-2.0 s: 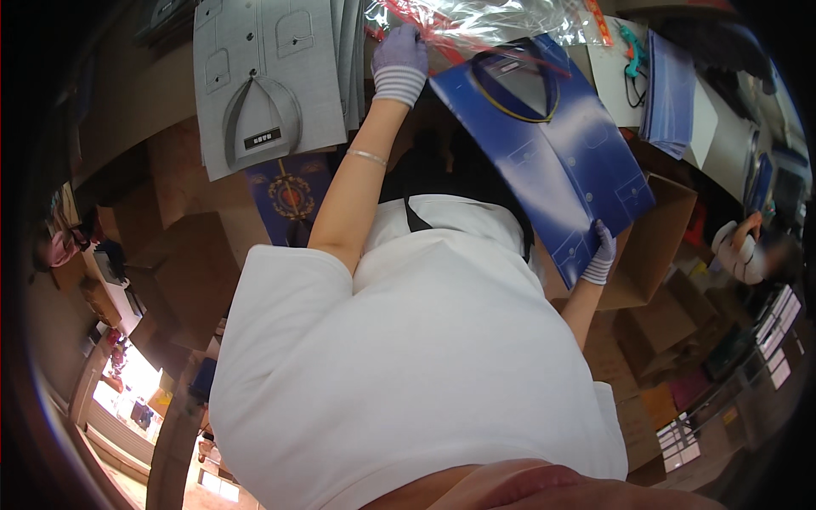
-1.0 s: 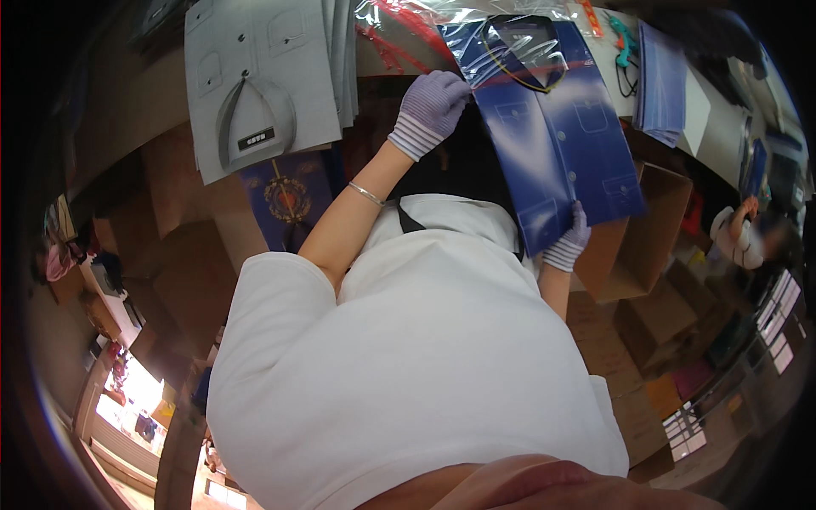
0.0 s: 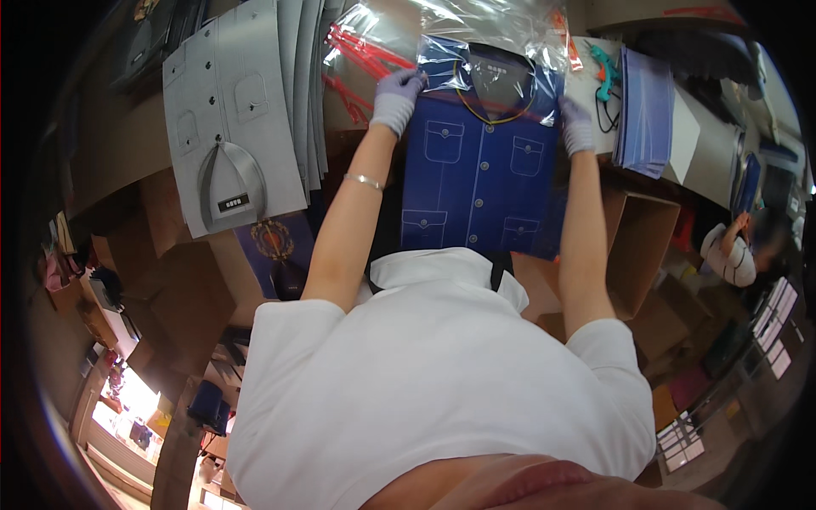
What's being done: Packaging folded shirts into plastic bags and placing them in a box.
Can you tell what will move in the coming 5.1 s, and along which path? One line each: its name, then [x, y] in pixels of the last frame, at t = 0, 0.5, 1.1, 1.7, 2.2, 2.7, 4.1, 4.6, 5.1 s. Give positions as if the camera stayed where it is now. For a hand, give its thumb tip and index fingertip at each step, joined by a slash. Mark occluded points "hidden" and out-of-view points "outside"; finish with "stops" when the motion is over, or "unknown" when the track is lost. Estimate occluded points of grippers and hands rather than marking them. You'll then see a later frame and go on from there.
dark blue paper shirt: [485, 150] [486, 147] [482, 145] [498, 147] [588, 113] [496, 59] [457, 147] stops
clear plastic bag: [491, 51] [498, 70] [494, 84] [494, 142] [567, 90] [483, 57] [474, 96] [479, 104] [479, 114]
light blue paper trousers: [646, 108] [646, 108] [646, 108] [646, 108] [646, 108] [636, 117] [515, 146] [473, 105] [473, 105]
left hand: [424, 77]/[418, 76] [398, 163]/[400, 166] [420, 74]/[416, 66] [424, 222]/[430, 217] [480, 229]/[484, 228] [473, 112]/[473, 103] [516, 129]/[518, 122] [403, 134]/[411, 141] [404, 138]/[411, 136]
right hand: [558, 99]/[556, 98] [536, 202]/[537, 195] [555, 113]/[557, 112] [529, 222]/[536, 212] [509, 165]/[502, 141] [647, 146]/[665, 152] [561, 167]/[559, 153] [483, 162]/[483, 152] [415, 152]/[419, 143]

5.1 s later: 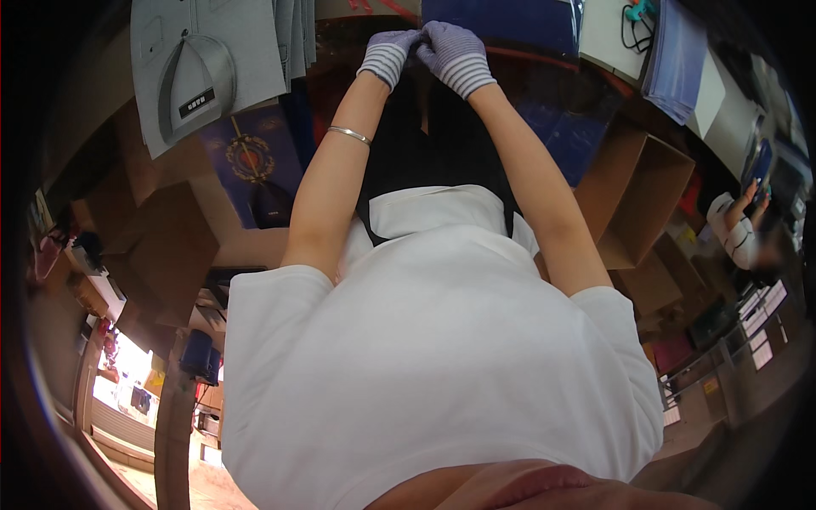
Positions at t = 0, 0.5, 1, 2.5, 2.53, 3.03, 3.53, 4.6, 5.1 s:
dark blue paper shirt: [500, 18] [500, 18] outside [549, 138] stops
clear plastic bag: [500, 22] [482, 16] [479, 1] [556, 134] stops
light blue paper trousers: outside outside outside [561, 167] stops
gray paper shirt: [201, 36] [201, 36] [201, 36] [203, 5] [205, 8] hidden [626, 74] [640, 80] [669, 165]
left hand: [413, 31]/[421, 32] [415, 34]/[423, 42] outside outside outside unknown
right hand: [425, 45]/[431, 36] [572, 187]/[573, 181] [578, 42]/[570, 37] [494, 102]/[491, 97] [488, 100]/[484, 94] [445, 62]/[445, 34] [599, 121]/[623, 106] [654, 176]/[658, 154] [730, 237]/[736, 209]

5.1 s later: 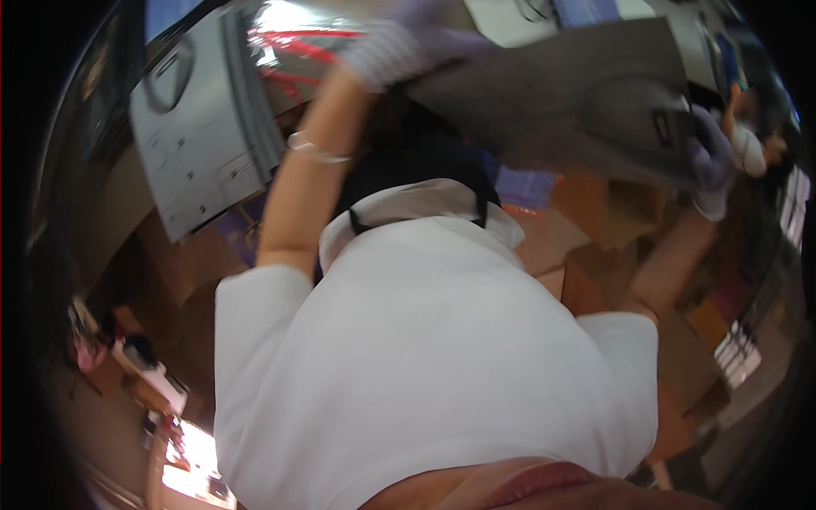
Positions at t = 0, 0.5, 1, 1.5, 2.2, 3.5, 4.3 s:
gray paper shirt: [561, 105] [594, 42] [605, 75] [539, 60] [530, 118] [459, 76] [449, 81]
clear plastic bag: [306, 28] [306, 28] [352, 13] [343, 23] [359, 4] [353, 9] [358, 11]
left hand: [459, 30]/[469, 8] [481, 25]/[490, 19] [329, 33]/[331, 25] [383, 3]/[381, 7] outside [304, 47]/[303, 44] [286, 42]/[281, 39]
right hand: [693, 139]/[688, 108] [619, 184]/[615, 156] [590, 158]/[598, 151] [544, 151]/[554, 136] [604, 201]/[602, 186] [512, 163]/[509, 155] [502, 163]/[495, 157]

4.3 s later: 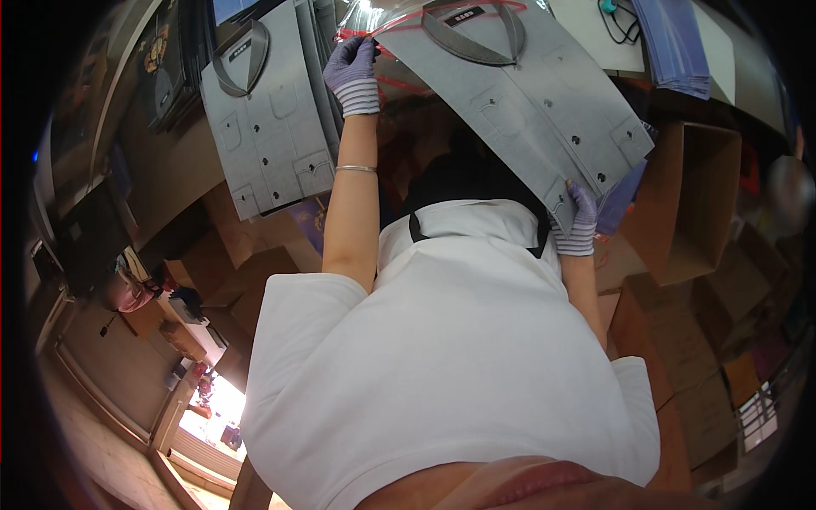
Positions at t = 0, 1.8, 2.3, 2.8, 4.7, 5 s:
gray paper shirt: [529, 102] [508, 50] [531, 64] [430, 56] stops
clear plastic bag: [440, 15] [501, 29] [529, 64] outside [484, 46] [467, 55]
light blue paper trousers: [673, 38] [673, 38] [673, 38] [673, 38] [474, 18] [461, 26]
left hand: [367, 41]/[362, 38] [438, 77]/[429, 80] [444, 163]/[442, 159] [467, 129]/[469, 127] [496, 68]/[497, 60] [425, 93]/[430, 90]
right hand: [572, 188]/[566, 181] [581, 58]/[580, 55] [612, 129]/[608, 121] [554, 66]/[551, 55] [541, 40]/[534, 29] [520, 115]/[513, 106]

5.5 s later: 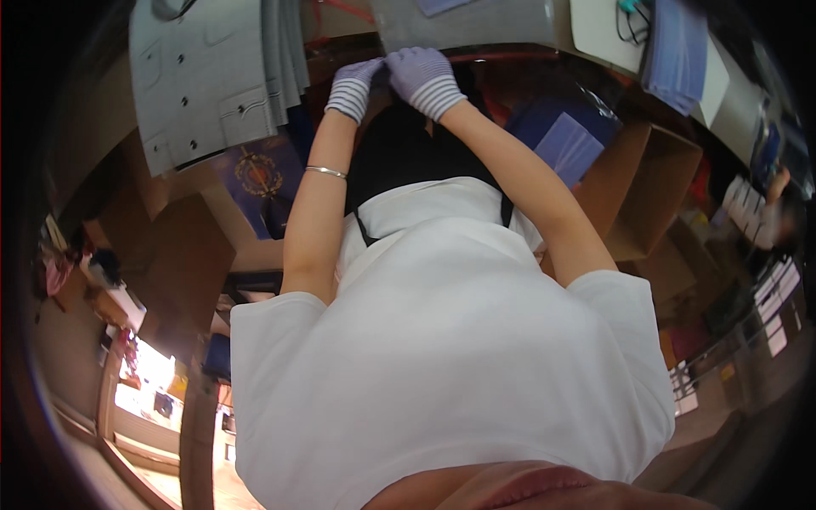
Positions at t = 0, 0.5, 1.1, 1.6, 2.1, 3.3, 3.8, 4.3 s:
gray paper shirt: [465, 19] [465, 19] outside outside stops
clear plastic bag: [465, 23] [454, 6] outside outside stops
light blue paper trousers: [446, 4] [446, 4] outside outside stops
stack of bagged blue shirts: [558, 143] [558, 143] [558, 143] [547, 141] [543, 140] [618, 158] [605, 158] [616, 140]
left hand: [386, 67]/[388, 61] [385, 54]/[397, 59] [319, 4]/outside [521, 131]/[497, 115] [427, 85]/[413, 82] [547, 173]/[537, 146] [539, 99]/[540, 78] [551, 95]/[564, 84]
right hand: [400, 70]/[401, 61] [636, 182]/[640, 180] [548, 94]/[546, 86] [577, 165]/[593, 170] [582, 147]/[600, 143] [589, 236]/[591, 229] [609, 210]/[607, 202] [621, 190]/[619, 184]

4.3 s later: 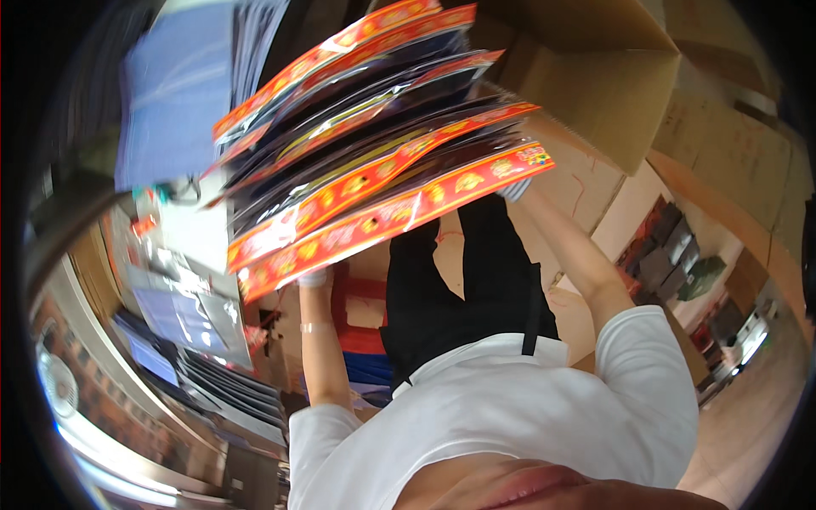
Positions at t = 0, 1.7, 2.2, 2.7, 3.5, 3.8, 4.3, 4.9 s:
gray paper shirt: [189, 312] [189, 312] [189, 312] [189, 312] [204, 387] [328, 264] [341, 206] [341, 206]
clear plastic bag: [189, 312] [189, 312] [189, 312] [189, 312] [204, 387] [328, 264] [341, 206] [341, 206]
light blue paper trousers: [176, 316] [176, 316] [176, 316] [176, 316] [194, 378] [338, 245] hidden hidden
stack of bagged blue shirts: [370, 147] [458, 56] [443, 12] hidden hidden hidden hidden hidden
gray paper shirt: [232, 406] [232, 406] [232, 406] [232, 406] [232, 406] [232, 406] [237, 417] [167, 338]
left hand: [316, 225]/[301, 210] [466, 41]/[451, 26] [567, 62]/[564, 63] [335, 344]/[330, 334] [239, 344]/[233, 340] [235, 347]/[225, 348] [221, 397]/[213, 400] [171, 394]/[175, 387]
right hand: [465, 153]/[464, 140] [500, 59]/[487, 67] [461, 38]/[454, 43] [336, 136]/[328, 142] [177, 355]/[165, 367] [383, 238]/[356, 224] [331, 262]/[316, 242] [199, 345]/[192, 333]

